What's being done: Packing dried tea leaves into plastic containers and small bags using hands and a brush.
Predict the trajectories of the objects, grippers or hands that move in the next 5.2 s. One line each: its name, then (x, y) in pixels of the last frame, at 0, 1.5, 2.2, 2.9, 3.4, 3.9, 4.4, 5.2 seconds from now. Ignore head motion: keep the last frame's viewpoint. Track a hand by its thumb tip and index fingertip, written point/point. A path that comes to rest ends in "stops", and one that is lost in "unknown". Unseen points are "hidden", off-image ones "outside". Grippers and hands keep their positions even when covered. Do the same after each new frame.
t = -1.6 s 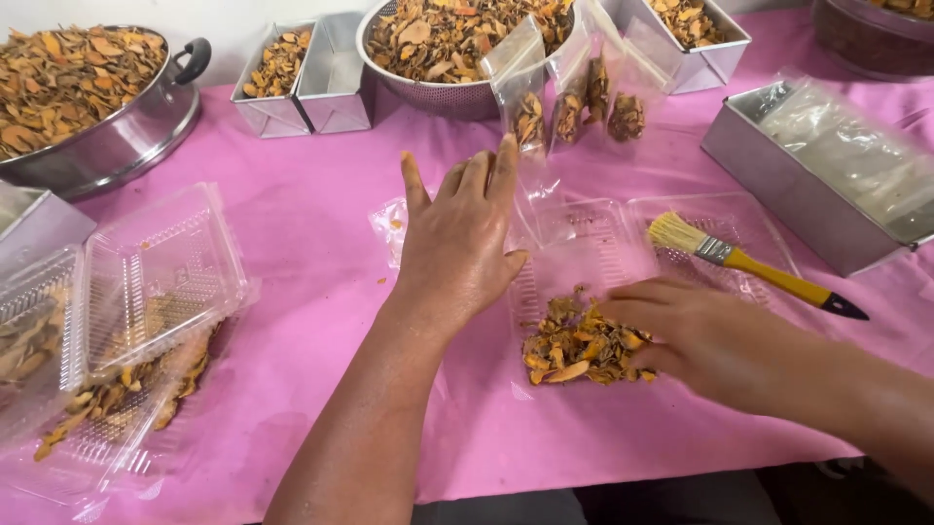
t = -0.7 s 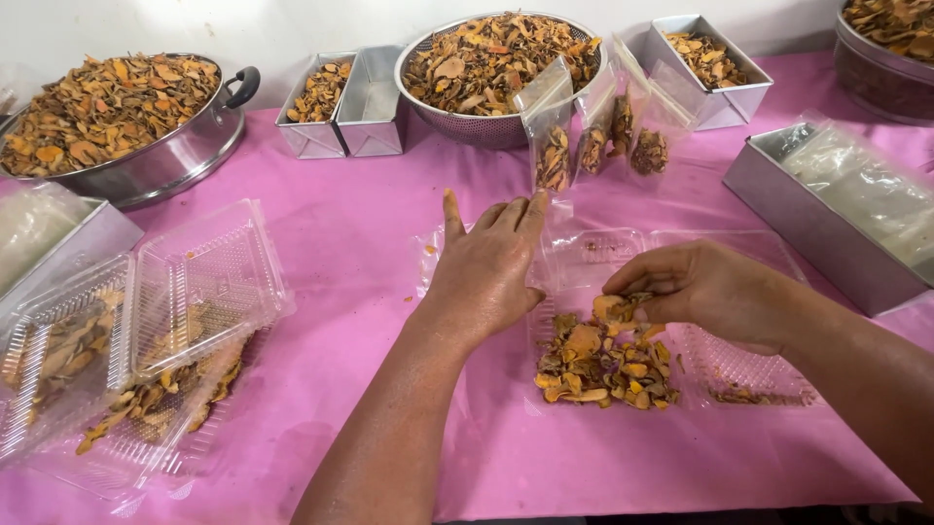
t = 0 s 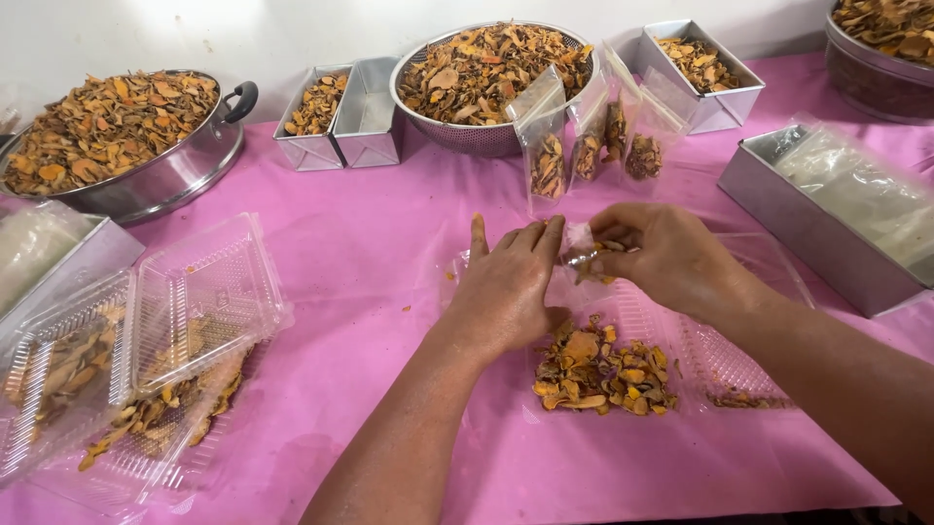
small clear zip bag: (572, 270) (585, 202) (573, 220) (561, 232) (557, 234) (559, 230) (555, 227) (553, 211)
dried orange-brown slices: (591, 262) (572, 234) hidden hidden hidden hidden hidden hidden
left hand: (566, 321)/(558, 218) (596, 299)/(560, 171) (598, 305)/(553, 167) (570, 292)/(530, 159) (536, 288)/(532, 175) (547, 288)/(538, 177) (549, 278)/(526, 170) (579, 268)/(529, 158)
right hand: (591, 274)/(584, 233) (640, 207)/(626, 233) (600, 258)/(552, 266) (649, 216)/(632, 220) (577, 374)/(553, 351) (596, 353)/(577, 347) (625, 326)/(618, 316) (581, 184)/(567, 150)

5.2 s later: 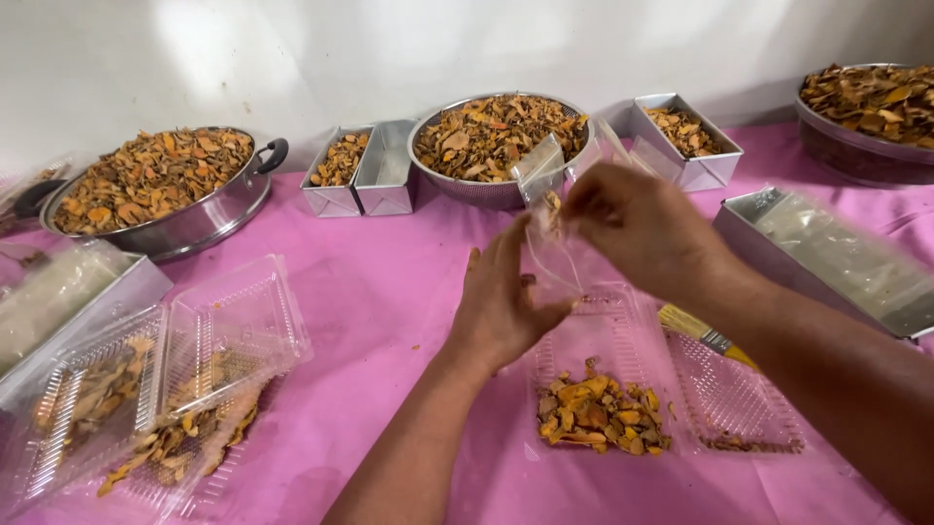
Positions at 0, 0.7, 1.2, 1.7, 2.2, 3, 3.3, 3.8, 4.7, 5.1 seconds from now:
small clear zip bag: (555, 260) (537, 251) (547, 260) (570, 272) (568, 261) (556, 261) (570, 268) (559, 278) (563, 274) (567, 269)
dried orange-brown slices: hidden hidden hidden hidden (556, 280) (544, 287) hidden hidden hidden (547, 298)
left hand: (579, 311)/(534, 212) (535, 292)/(505, 193) (540, 308)/(520, 210) (554, 321)/(542, 218) (566, 310)/(530, 216) (579, 304)/(541, 210) (583, 317)/(553, 219) (568, 301)/(536, 212) (576, 325)/(531, 211) (601, 322)/(535, 200)
right hand: (580, 236)/(567, 206) (607, 382)/(581, 366) (591, 399)/(574, 388) (613, 289)/(608, 261) (579, 246)/(558, 214) (561, 297)/(580, 268) (561, 320)/(548, 311) (578, 321)/(553, 278) (658, 344)/(659, 344) (642, 248)/(628, 233)

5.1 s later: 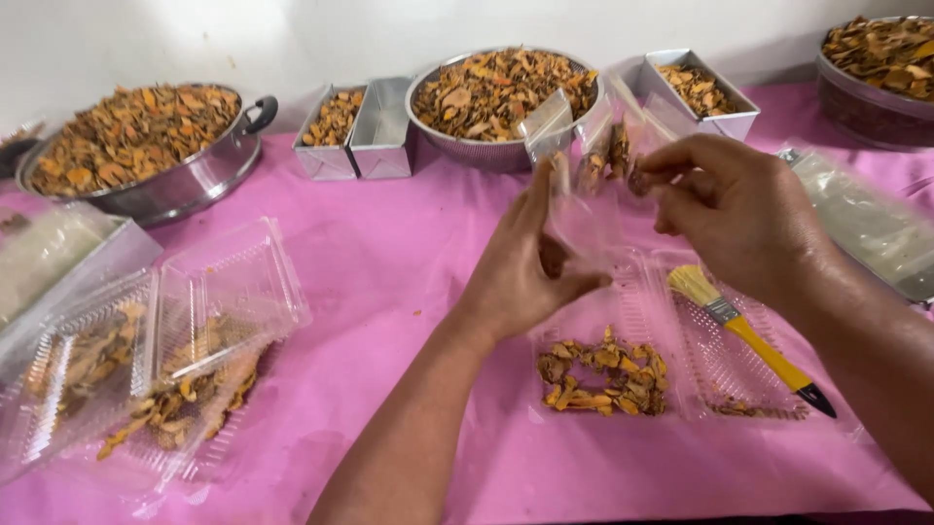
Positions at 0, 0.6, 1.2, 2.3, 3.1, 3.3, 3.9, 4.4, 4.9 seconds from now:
small clear zip bag: (575, 226) (545, 209) (576, 232) (565, 234) (524, 197) (543, 210) (572, 234) (573, 235) (562, 235)
dried orange-brown slices: (553, 257) (525, 239) hidden (554, 253) (514, 226) (528, 232) (553, 258) (567, 252) (560, 246)
left hand: (609, 282)/(542, 151) (578, 256)/(502, 141) (575, 286)/(544, 175) (570, 284)/(531, 172) (570, 233)/(452, 134) (578, 246)/(488, 142) (580, 277)/(526, 164) (579, 278)/(532, 161) (591, 269)/(494, 166)
right hand: (654, 205)/(639, 189) (635, 374)/(595, 379) (622, 231)/(618, 183) (592, 211)/(584, 206) (570, 395)/(538, 369) (579, 379)/(561, 366) (631, 227)/(614, 221) (586, 216)/(568, 196) (635, 417)/(604, 357)

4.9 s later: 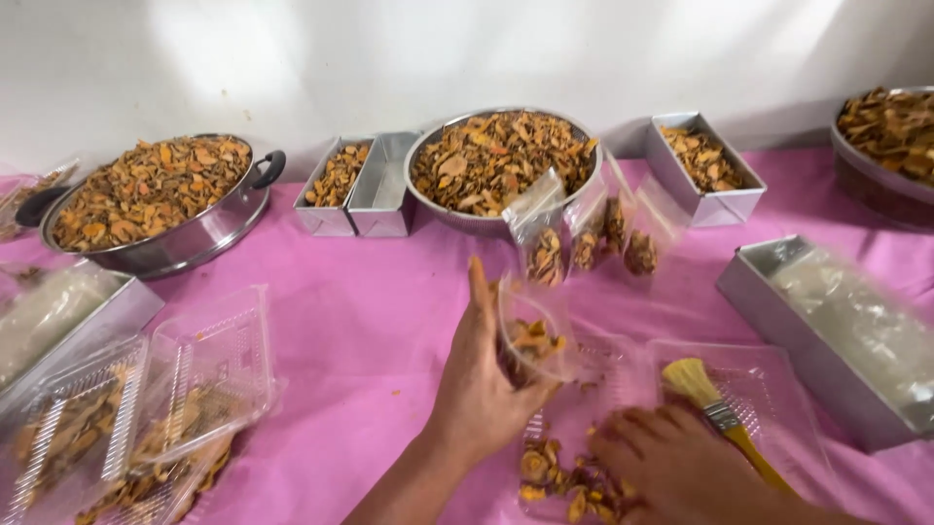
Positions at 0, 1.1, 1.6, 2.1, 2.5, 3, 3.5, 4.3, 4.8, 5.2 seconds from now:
small clear zip bag: (534, 335) (568, 361) (541, 327) (521, 315) (519, 315) (514, 316) (509, 316) (524, 343) (527, 326) (553, 343)
dried orange-brown slices: (531, 347) (560, 371) (532, 339) (514, 324) (513, 324) (511, 324) (504, 324) (516, 357) (521, 339) (547, 355)
left hand: (565, 370)/(466, 263) (595, 402)/(527, 284) (576, 365)/(480, 255) (553, 350)/(460, 250) (551, 354)/(456, 251) (550, 345)/(451, 247) (537, 343)/(442, 249) (512, 381)/(504, 273) (555, 369)/(491, 256) (569, 375)/(533, 279)
right hand: (619, 512)/(589, 442) (585, 342)/(573, 324) (585, 280)/(521, 310) (578, 149)/(454, 211) (532, 216)/(496, 234) (700, 275)/(646, 294) unknown

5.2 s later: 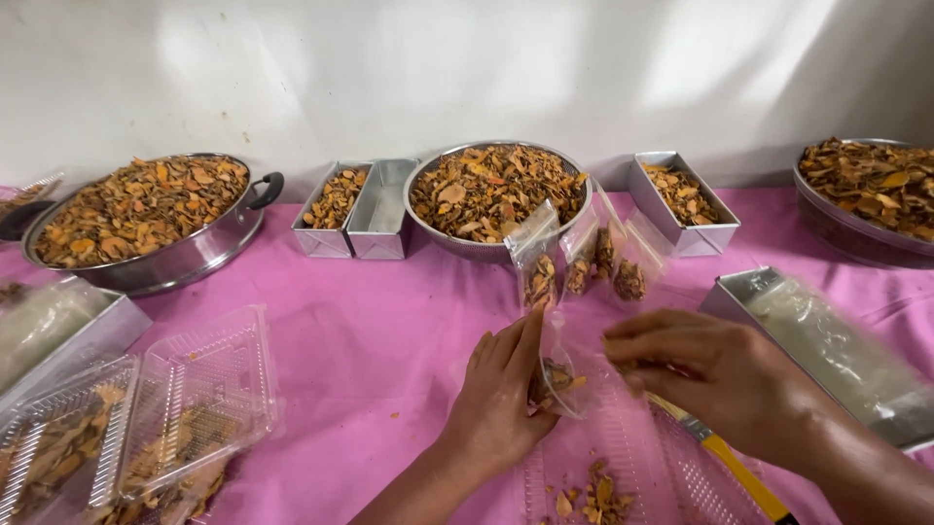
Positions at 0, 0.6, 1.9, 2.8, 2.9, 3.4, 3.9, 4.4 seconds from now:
small clear zip bag: (558, 372) (551, 370) (559, 372) (525, 336) (511, 335) (523, 343) (513, 338) (510, 333)
dried orange-brown slices: (552, 384) (547, 381) (554, 373) (524, 344) (512, 341) (520, 346) (512, 343) (510, 342)
left hand: (572, 404)/(538, 309) (593, 397)/(570, 318) (560, 414)/(518, 303) (564, 379)/(449, 268) (557, 377)/(437, 268) (555, 373)/(459, 280) (557, 373)/(440, 273) (553, 369)/(435, 277)
right hand: (626, 382)/(601, 355) (584, 362)/(556, 343) (618, 411)/(601, 396) (569, 401)/(560, 397) (568, 408)/(568, 418) (594, 339)/(578, 329) (608, 351)/(589, 345) (578, 505)/(562, 508)

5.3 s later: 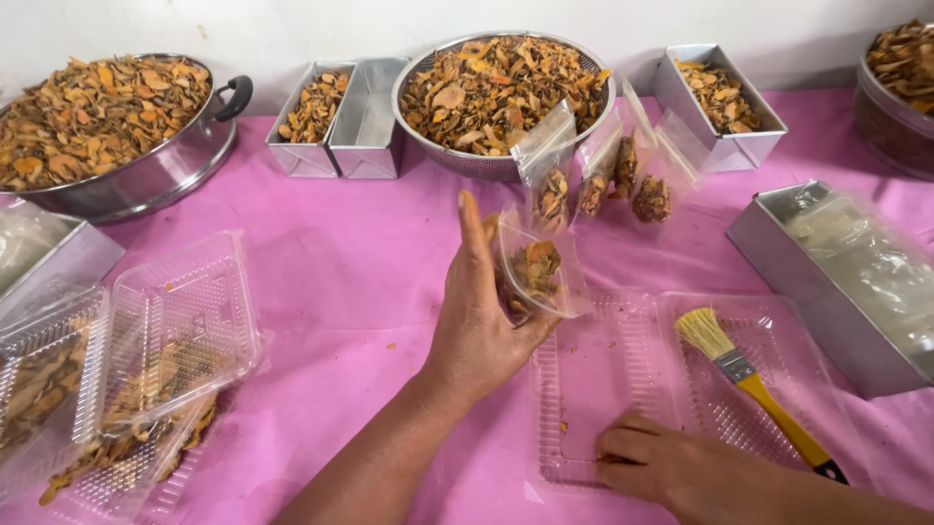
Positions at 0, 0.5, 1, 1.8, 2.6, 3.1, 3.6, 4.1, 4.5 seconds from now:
small clear zip bag: (537, 273) (551, 284) (571, 299) (551, 279) (563, 289) (569, 299) (563, 287) stops
dried orange-brown slices: (533, 276) (546, 287) (566, 305) (547, 284) (558, 295) (567, 303) (560, 291) stops
left hand: (572, 308)/(461, 205) (583, 321)/(484, 215) (608, 347)/(492, 212) (588, 315)/(460, 198) (597, 324)/(494, 205) (603, 349)/(487, 211) (601, 339)/(476, 203) (594, 331)/(466, 201) (598, 328)/(466, 197)
right hand: (616, 501)/(605, 489) (635, 398)/(615, 400) (595, 279)/(556, 255) (619, 497)/(611, 486) (647, 331)/(644, 334) (622, 272)/(573, 259) (664, 491)/(653, 497) (649, 472)/(650, 483) (600, 422)/(597, 428)

